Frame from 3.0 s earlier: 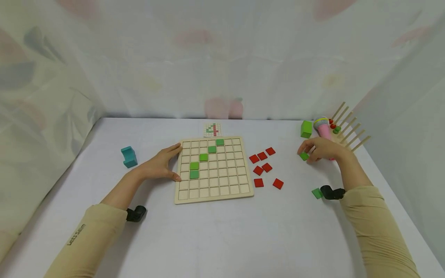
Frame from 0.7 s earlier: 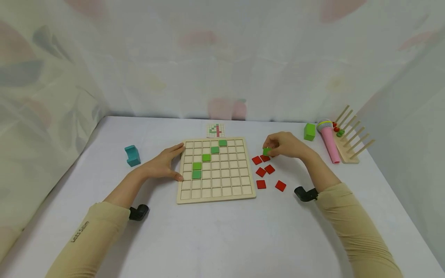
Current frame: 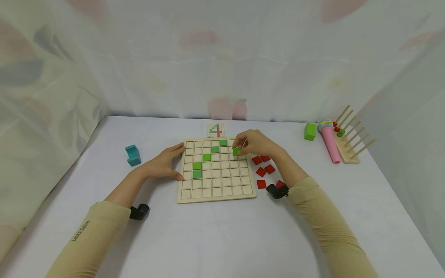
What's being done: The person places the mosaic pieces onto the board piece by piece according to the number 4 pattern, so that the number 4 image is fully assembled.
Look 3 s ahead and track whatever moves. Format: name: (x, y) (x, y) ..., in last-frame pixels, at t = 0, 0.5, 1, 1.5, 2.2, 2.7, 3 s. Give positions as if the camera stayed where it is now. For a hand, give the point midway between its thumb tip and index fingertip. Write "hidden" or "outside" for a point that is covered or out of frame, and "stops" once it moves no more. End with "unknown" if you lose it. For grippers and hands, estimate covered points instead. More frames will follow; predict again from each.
lime green square tile: (237, 151) (222, 153) (211, 156) (207, 169) (206, 174) stops
right hand: (231, 152) (215, 153) (205, 154) (202, 167) stops

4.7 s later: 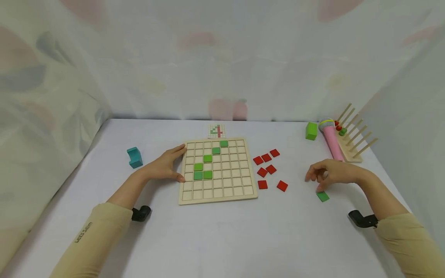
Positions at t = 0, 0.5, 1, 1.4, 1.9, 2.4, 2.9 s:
green square tile: (323, 196) (323, 196) (319, 192) (312, 187) (304, 182) (281, 171) (253, 162)
right hand: (309, 187) (318, 195) (315, 194) (309, 189) (302, 182) (276, 170) (247, 161)

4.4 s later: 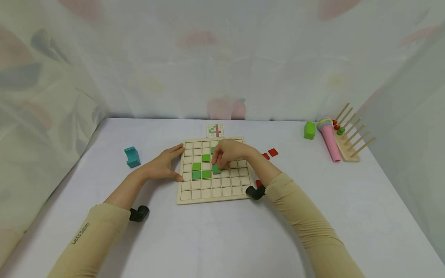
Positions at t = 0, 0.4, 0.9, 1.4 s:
right hand: (211, 166) (210, 169) (211, 171) (219, 159)

